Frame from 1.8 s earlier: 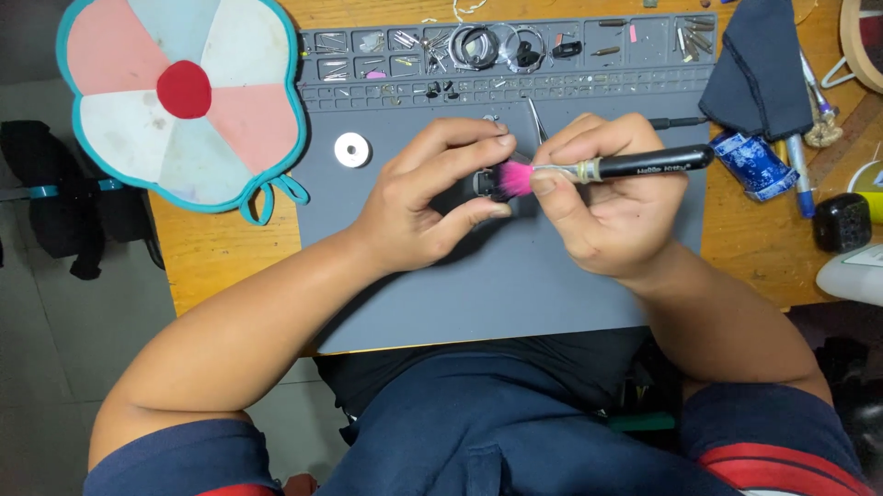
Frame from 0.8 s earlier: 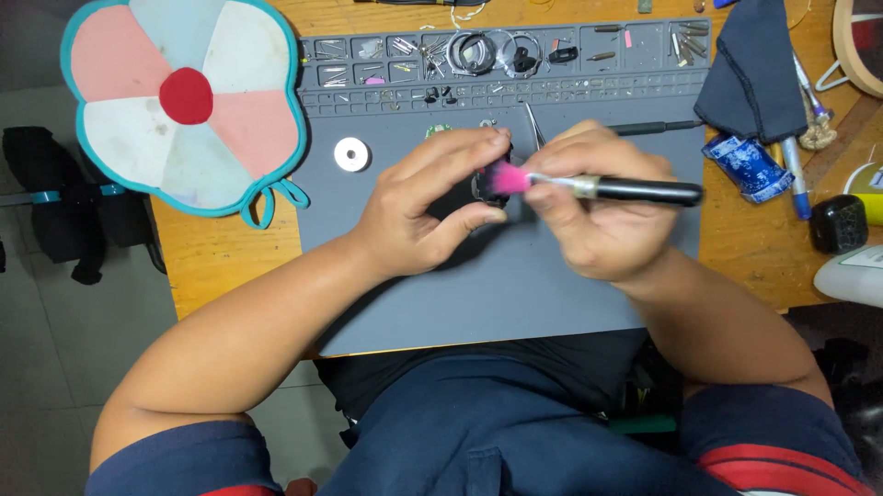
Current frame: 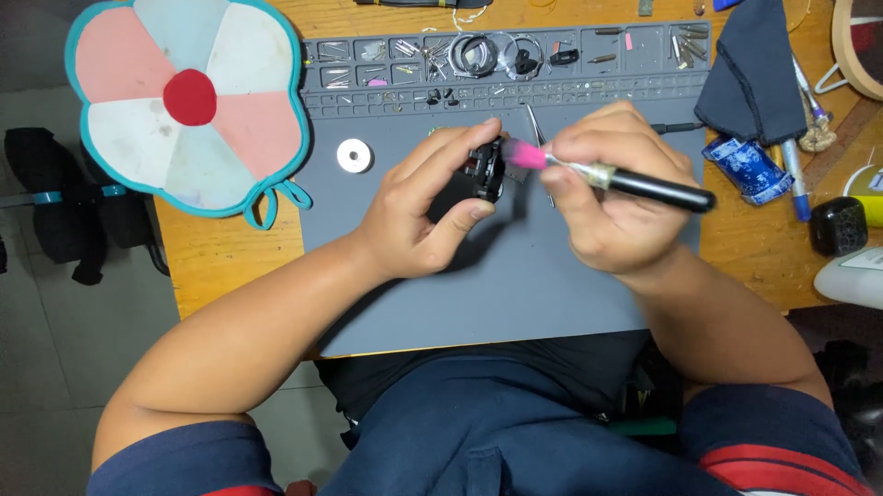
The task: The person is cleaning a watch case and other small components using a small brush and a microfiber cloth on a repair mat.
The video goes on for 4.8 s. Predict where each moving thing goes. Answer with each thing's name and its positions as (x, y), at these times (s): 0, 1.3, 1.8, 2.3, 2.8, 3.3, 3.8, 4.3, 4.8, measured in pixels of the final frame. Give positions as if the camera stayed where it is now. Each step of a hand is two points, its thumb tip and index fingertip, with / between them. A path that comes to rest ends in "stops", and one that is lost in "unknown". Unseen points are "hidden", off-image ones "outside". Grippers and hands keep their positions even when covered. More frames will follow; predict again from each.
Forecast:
pink-bristled brush with black handle: (607, 178) (605, 170) (573, 189) (610, 177) (573, 179) (609, 185) (595, 181) (587, 213) (605, 187)
black watch case: (486, 171) (490, 174) (488, 166) (489, 171) (489, 171) (491, 175) (490, 172) (493, 170) (500, 193)
left hand: (485, 205)/(488, 130) (486, 206)/(494, 133) (485, 201)/(490, 130) (491, 204)/(493, 134) (488, 203)/(493, 134) (491, 205)/(503, 136) (494, 207)/(501, 139) (492, 204)/(499, 138) (504, 224)/(512, 154)
right hand: (543, 173)/(554, 159) (540, 165)/(554, 153) (517, 178)/(528, 167) (545, 172)/(553, 161) (519, 167)/(529, 160) (538, 181)/(551, 160) (531, 186)/(560, 162) (524, 207)/(550, 182) (539, 178)/(572, 162)

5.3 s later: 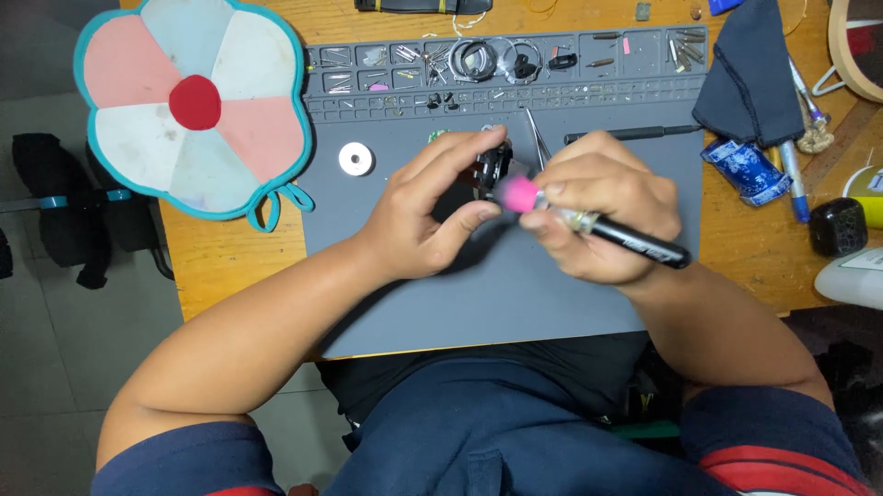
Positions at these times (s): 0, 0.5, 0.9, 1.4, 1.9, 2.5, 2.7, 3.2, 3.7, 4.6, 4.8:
pink-bristled brush with black handle: (593, 225) (607, 181) (608, 194) (589, 201) (609, 177) (608, 178) (606, 178) (595, 186) (603, 175) (593, 181) (600, 179)
black watch case: (491, 171) (497, 188) (491, 174) (491, 181) (490, 176) (488, 173) (494, 179) (492, 175) (495, 184) (490, 179) (498, 190)
right hand: (527, 209)/(552, 192) (545, 174)/(572, 160) (541, 183)/(565, 172) (531, 187)/(554, 173) (553, 177)/(567, 166) (520, 172)/(541, 159) (520, 167)/(540, 161) (510, 179)/(526, 172) (515, 170)/(531, 163) stops

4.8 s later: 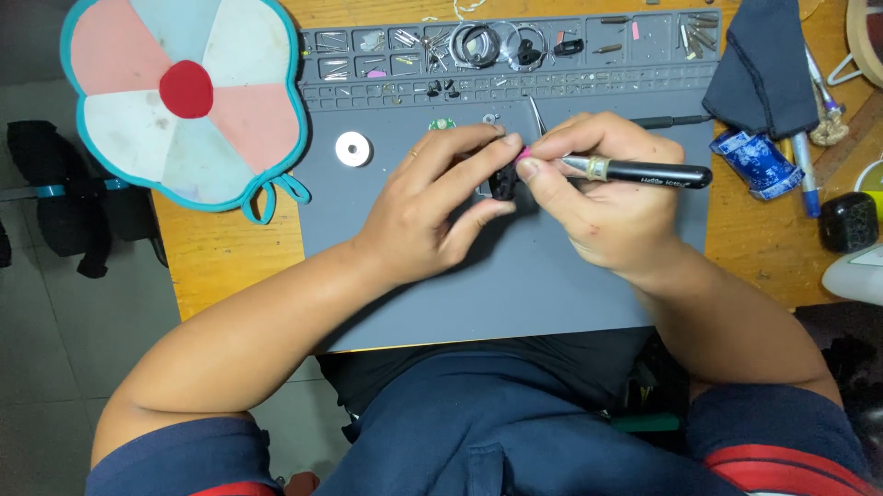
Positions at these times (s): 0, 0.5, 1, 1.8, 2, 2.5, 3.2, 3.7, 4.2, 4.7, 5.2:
pink-bristled brush with black handle: (610, 169) (605, 169) (665, 138) (617, 159) (620, 157) (608, 165) (615, 158) (605, 162) (595, 169) (606, 157) (615, 154)
black watch case: (502, 180) (495, 173) (501, 167) (504, 164) (496, 159) (498, 160) (501, 162) (492, 153) (489, 142) (496, 157) (476, 135)
left hand: (506, 199)/(507, 140) (504, 193)/(507, 132) (501, 199)/(507, 127) (497, 205)/(491, 144) (492, 202)/(480, 141) (497, 206)/(490, 144) (495, 204)/(493, 141) (489, 199)/(487, 134) (487, 193)/(485, 125) (490, 194)/(488, 128) (467, 165)/(468, 88)
right hand: (521, 162)/(535, 156) (519, 160)/(533, 154) (567, 118)/(588, 109) (535, 137)/(548, 129) (539, 132)/(554, 126) (530, 141)/(542, 137) (532, 141)/(543, 139) (529, 144)/(538, 142) (522, 155)/(529, 153) (524, 150)/(530, 147) (535, 138)/(542, 129)

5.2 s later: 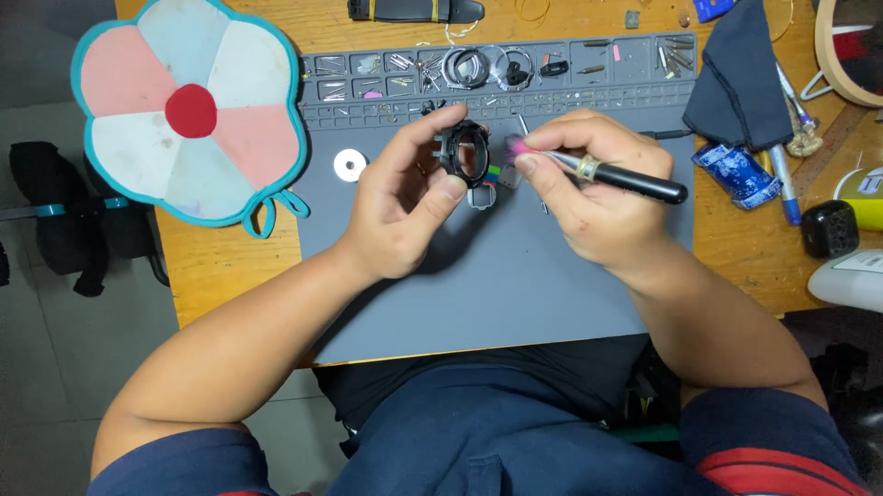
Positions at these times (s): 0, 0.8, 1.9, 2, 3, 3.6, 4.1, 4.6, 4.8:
pink-bristled brush with black handle: (596, 169) (582, 185) (589, 184) (592, 178) (578, 189) (560, 191) (577, 176) (559, 199) (578, 203)
black watch case: (466, 153) (486, 181) (493, 188) (477, 170) (493, 188) (482, 174) (469, 153) stops
left hand: (458, 181)/(458, 110) (473, 205)/(493, 143) (476, 203)/(496, 147) (469, 197)/(484, 134) (480, 207)/(492, 147) (476, 193)/(482, 134) (464, 182)/(450, 105) (466, 182)/(452, 113) (468, 181)/(456, 111)
right hand: (521, 156)/(527, 147) (510, 159)/(520, 154) (523, 153)/(527, 151) (527, 149)/(532, 147) (513, 157)/(528, 159) (508, 158)/(510, 167) (507, 166)/(515, 168) (507, 184)/(504, 184) (509, 180)/(510, 182)

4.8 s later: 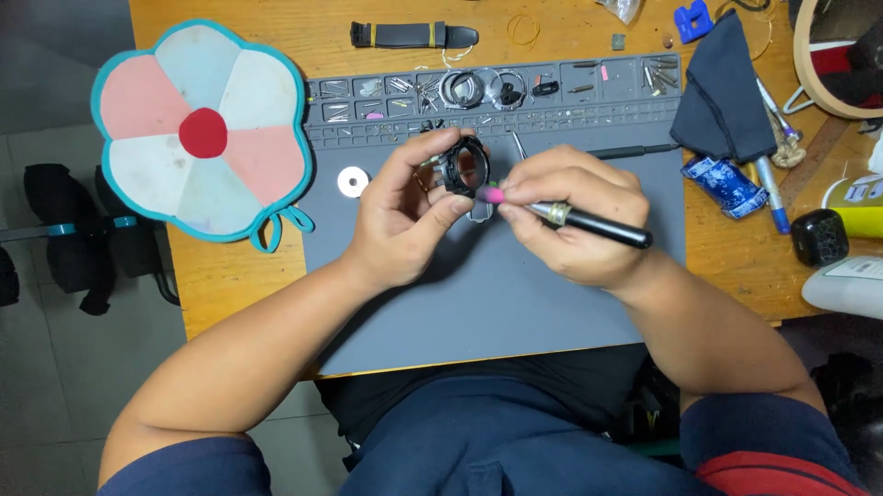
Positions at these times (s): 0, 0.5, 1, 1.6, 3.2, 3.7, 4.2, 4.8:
pink-bristled brush with black handle: (564, 215) (556, 231) (554, 230) (544, 233) hidden hidden (544, 128) (613, 242)
black watch case: (465, 167) (470, 176) (472, 180) (477, 186) (484, 267) (470, 259) stops
clear round watch crystal: (459, 88) (459, 88) (459, 88) (459, 88) hidden hidden hidden (469, 193)
left hand: (464, 197)/(452, 133) (470, 203)/(464, 142) (472, 207)/(467, 145) (482, 214)/(477, 152) (474, 260)/(471, 243) (445, 183)/(433, 193) (454, 171)/(446, 140) (468, 192)/(474, 191)
right hand: (500, 195)/(501, 196) (503, 203)/(496, 219) stops

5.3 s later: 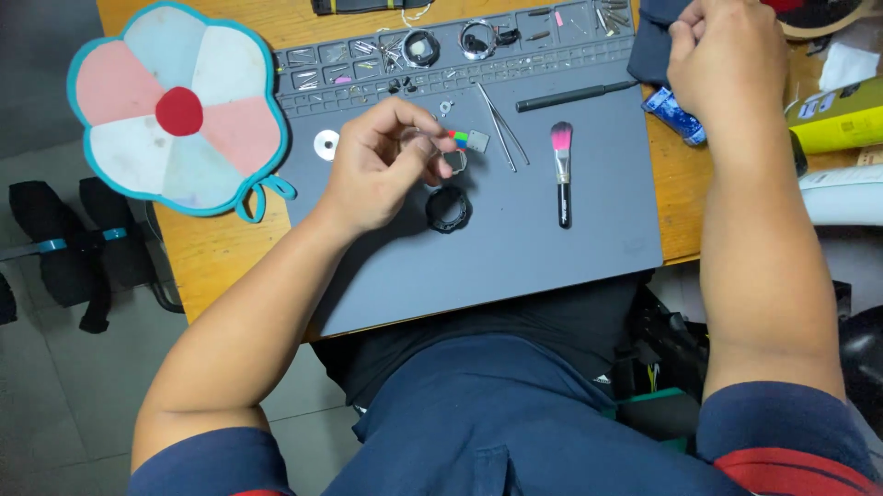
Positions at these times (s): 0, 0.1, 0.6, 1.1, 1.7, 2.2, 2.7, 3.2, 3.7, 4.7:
black watch case: (447, 208) (447, 208) (451, 215) (459, 190) hidden hidden hidden hidden hidden hidden
dark blue microfiber cloth: (660, 41) (666, 42) (694, 154) (536, 176) (483, 140) (445, 154) (454, 161) (460, 163) (459, 181) (439, 185)
clear round watch crystal: (419, 141) (406, 139) hidden hidden hidden hidden hidden (409, 169) (412, 184) hidden
left hand: (429, 137)/(436, 136) (417, 133)/(417, 136) (458, 242)/(420, 225) (464, 219)/(422, 185) (421, 149)/(399, 100) (462, 174)/(454, 152) (443, 162)/(436, 164) (456, 181)/(429, 141) (446, 182)/(431, 161) (439, 158)/(427, 184)
right hand: (685, 24)/(687, 35) outside/(726, 32) (777, 121)/(748, 126) (591, 207)/(574, 193) (519, 94)/(488, 102) (475, 132)/(453, 105) (476, 138)/(478, 160) (468, 132)/(469, 165) (476, 157)/(494, 189) (462, 179)/(471, 197)

